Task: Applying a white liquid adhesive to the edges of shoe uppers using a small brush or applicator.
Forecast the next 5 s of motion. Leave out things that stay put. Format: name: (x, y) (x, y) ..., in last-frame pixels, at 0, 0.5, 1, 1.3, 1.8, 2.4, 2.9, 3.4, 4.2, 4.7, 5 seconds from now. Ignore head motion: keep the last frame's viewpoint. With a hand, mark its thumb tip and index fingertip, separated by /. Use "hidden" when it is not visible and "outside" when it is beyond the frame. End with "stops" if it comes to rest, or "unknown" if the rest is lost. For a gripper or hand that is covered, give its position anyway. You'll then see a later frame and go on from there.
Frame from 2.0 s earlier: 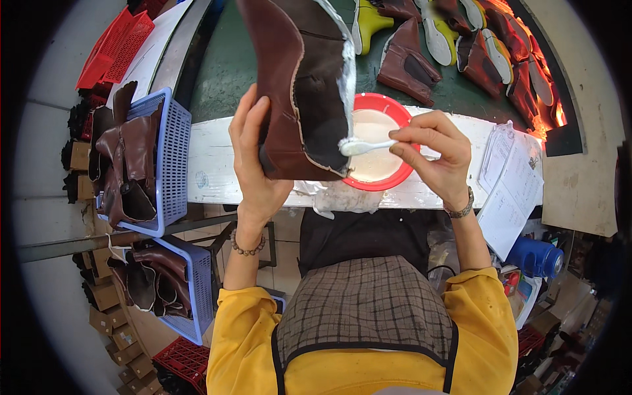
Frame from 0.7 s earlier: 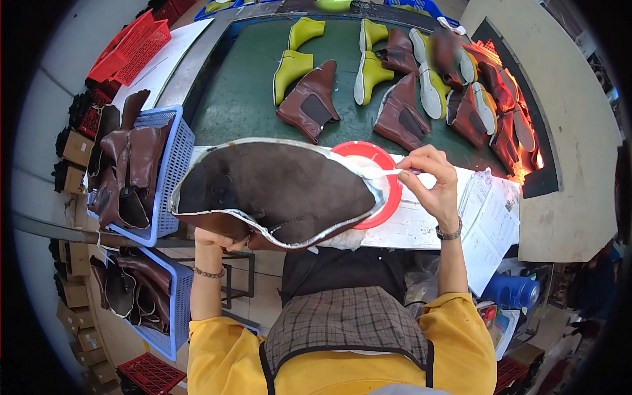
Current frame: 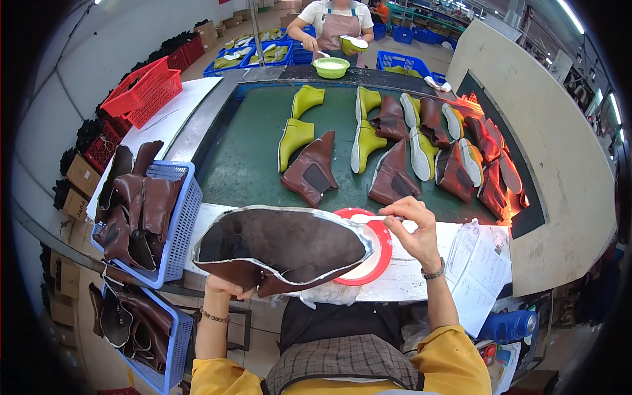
white toothbrush applicator: (373, 218) (341, 215) (341, 207) (348, 207) (300, 225) (334, 215) (419, 207) (426, 217) (413, 211) (373, 244) (364, 232)
brown leather boot upper: (281, 251) (292, 260) (303, 260) (311, 260) (322, 286) (295, 269) (301, 169) (330, 114) (333, 139) stops
brown leather boot upper: (155, 210) (155, 210) (155, 210) (155, 210) (155, 210) (155, 210) (155, 210) (155, 210) (155, 199) (251, 251) (272, 275)
left hand: (237, 307)/(247, 272) (245, 304)/(264, 269) (247, 303)/(267, 275) (255, 298)/(291, 271) (260, 299)/(298, 288) (234, 295)/(268, 272) (252, 212)/(271, 190) (331, 121)/(324, 95) (153, 177)/(124, 153) (263, 232)/(244, 206) (277, 249)/(281, 239)
right hand: (387, 223)/(385, 215) (363, 213)/(361, 203) (361, 207)/(359, 200) (369, 204)/(367, 196) (323, 211)/(317, 204) (351, 214)/(348, 204) (416, 221)/(410, 221) (421, 230)/(418, 226) (416, 223)/(412, 220) (383, 247)/(389, 245) (374, 237)/(375, 230)

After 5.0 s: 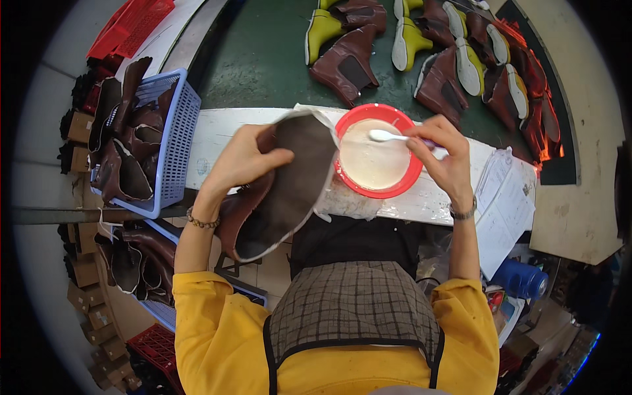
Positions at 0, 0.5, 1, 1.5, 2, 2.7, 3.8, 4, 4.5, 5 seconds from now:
white toothbrush applicator: (395, 136) (370, 154) (406, 154) (386, 143) (397, 116) (398, 145) (398, 154) (402, 157) (394, 139) (346, 125)
brown leather boot upper: (281, 186) (298, 162) (266, 140) (275, 124) (319, 123) (299, 107) (285, 173) (293, 163) (322, 171) (353, 191)
left hand: (286, 155)/(291, 141) (295, 126)/(295, 111) (277, 190)/(246, 126) (260, 175)/(261, 140) (309, 179)/(301, 147) (267, 157)/(253, 127) (235, 177)/(235, 160) (246, 193)/(251, 179) (267, 196)/(278, 178) (299, 208)/(321, 189)
right hand: (408, 143)/(410, 135) (388, 159)/(391, 149) (419, 159)/(422, 156) (401, 155)/(404, 147) (415, 132)/(419, 121) (417, 152)/(419, 150) (411, 149)/(414, 139) (415, 153)/(417, 151) (409, 144)/(410, 132) (370, 124)/(370, 114)

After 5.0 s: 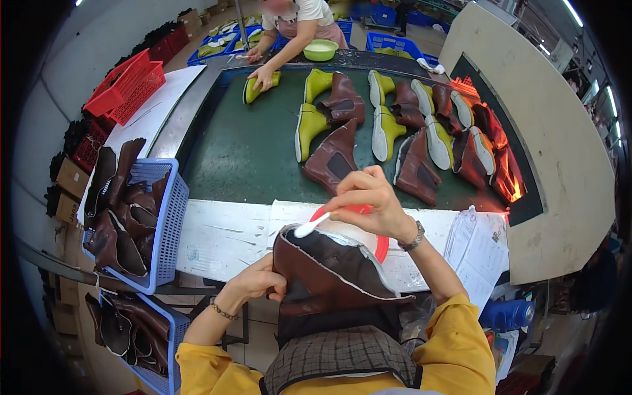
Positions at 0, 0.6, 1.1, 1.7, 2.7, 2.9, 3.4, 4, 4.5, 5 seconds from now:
white toothbrush applicator: (316, 222) (403, 202) (404, 204) (413, 199) (414, 194) (419, 195) (410, 199) (406, 195) (366, 234) (358, 232)
brown leather boot upper: (328, 274) (250, 154) (267, 145) (278, 145) stops
brown leather boot upper: hidden hidden hidden (96, 314) (99, 307) (108, 300) (111, 309) (202, 274) (245, 236) (281, 277)
left hand: (281, 291)/(300, 274) (246, 184)/(259, 170) (285, 160)/(291, 150) (198, 233)/(195, 223) (91, 316)/(87, 321) (84, 293)/(77, 293) (86, 301)/(76, 296) (184, 257)/(175, 242) (265, 221)/(230, 189) (280, 257)/(277, 243)
right hand: (336, 219)/(335, 211) (404, 212)/(399, 218) (402, 218)/(399, 219) (404, 209)/(404, 214) (409, 200)/(409, 216) (408, 205)/(409, 216) (399, 208)/(398, 214) (410, 203)/(398, 208) (381, 237)/(384, 234) (373, 234)/(374, 226)

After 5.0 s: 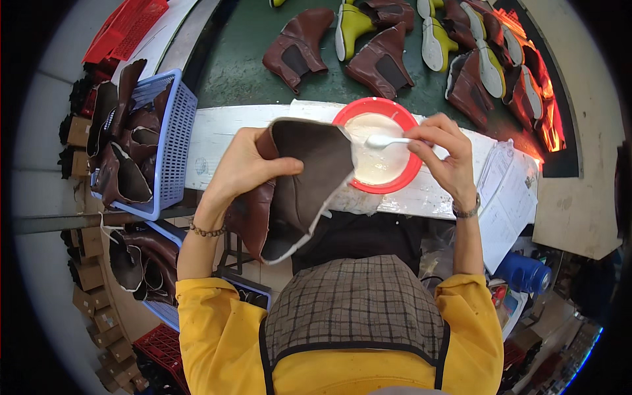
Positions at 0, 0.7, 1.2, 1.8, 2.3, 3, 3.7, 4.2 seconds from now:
white toothbrush applicator: (392, 140) (379, 130) (401, 149) (388, 135) (398, 104) (367, 186) (384, 136) (379, 135)
brown leather boot upper: (294, 186) (311, 195) (265, 142) (271, 131) (328, 150) (309, 108) (291, 163) (329, 185)
left hand: (297, 164)/(294, 147) (318, 172)/(317, 153) (273, 153)/(238, 108) (251, 179)/(247, 137) (298, 199)/(287, 175) (299, 142)/(261, 118) (234, 186)/(252, 182) (275, 198)/(283, 183)
right hand: (409, 145)/(411, 135) (398, 133)/(401, 122) (417, 153)/(420, 152) (406, 148)/(406, 138) (414, 119)/(416, 108) (389, 188)/(392, 176) (408, 145)/(410, 133) (403, 135)/(401, 123)

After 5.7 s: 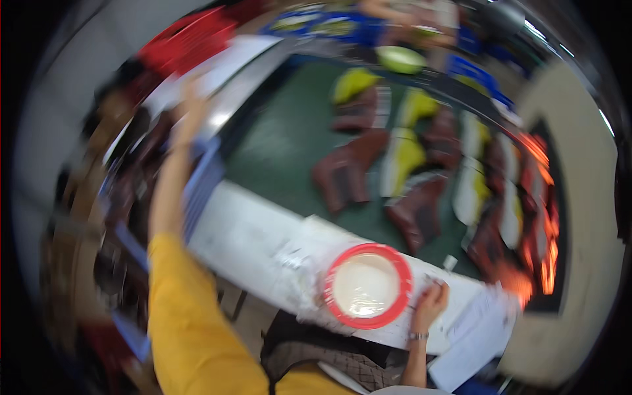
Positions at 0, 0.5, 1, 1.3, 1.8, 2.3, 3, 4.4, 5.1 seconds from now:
white toothbrush applicator: (446, 269) (428, 255) (429, 255) (411, 263) (385, 288) (403, 287) (361, 309) (374, 296) (363, 305)
brown leather boot upper: hidden hidden hidden (244, 255) (250, 254) (272, 292) (304, 320) (317, 280) (320, 300)
right hand: (432, 281)/(428, 279) (420, 269)/(419, 265) (422, 269)/(420, 266) (415, 280)/(415, 274) (396, 294)/(401, 292) (415, 301)/(416, 296) (380, 311)/(384, 305) (391, 308)/(393, 299) (384, 313)/(388, 306)

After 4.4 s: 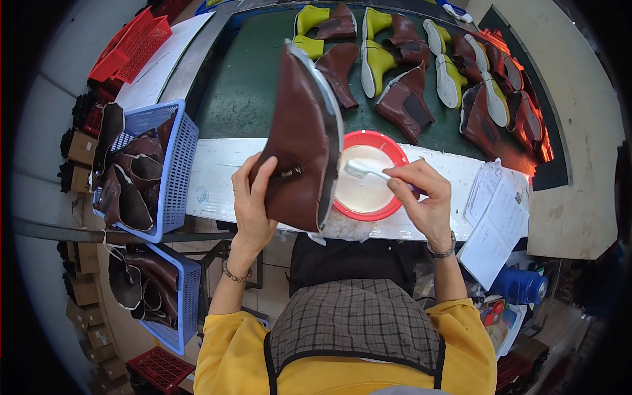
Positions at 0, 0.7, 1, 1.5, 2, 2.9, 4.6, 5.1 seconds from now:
white toothbrush applicator: (373, 173) (363, 179) (351, 198) (372, 167) (375, 160) (357, 160) (434, 151) (424, 156)
brown leather boot upper: (302, 143) (302, 132) (298, 127) (285, 192) (280, 182) (308, 203) (246, 92) (246, 92)
left hand: (281, 193)/(268, 159) (294, 171)/(268, 134) (286, 164)/(266, 132) (234, 221)/(244, 215) (230, 219)/(236, 214) (251, 232)/(266, 215) (147, 222)/(140, 210) (127, 306)/(124, 312)
right hand: (395, 181)/(393, 171) (389, 185)/(389, 172) (382, 199)/(380, 191) (394, 170)/(392, 161) (397, 171)/(396, 161) (387, 166)/(386, 156) (434, 166)/(429, 163) (423, 174)/(419, 171)

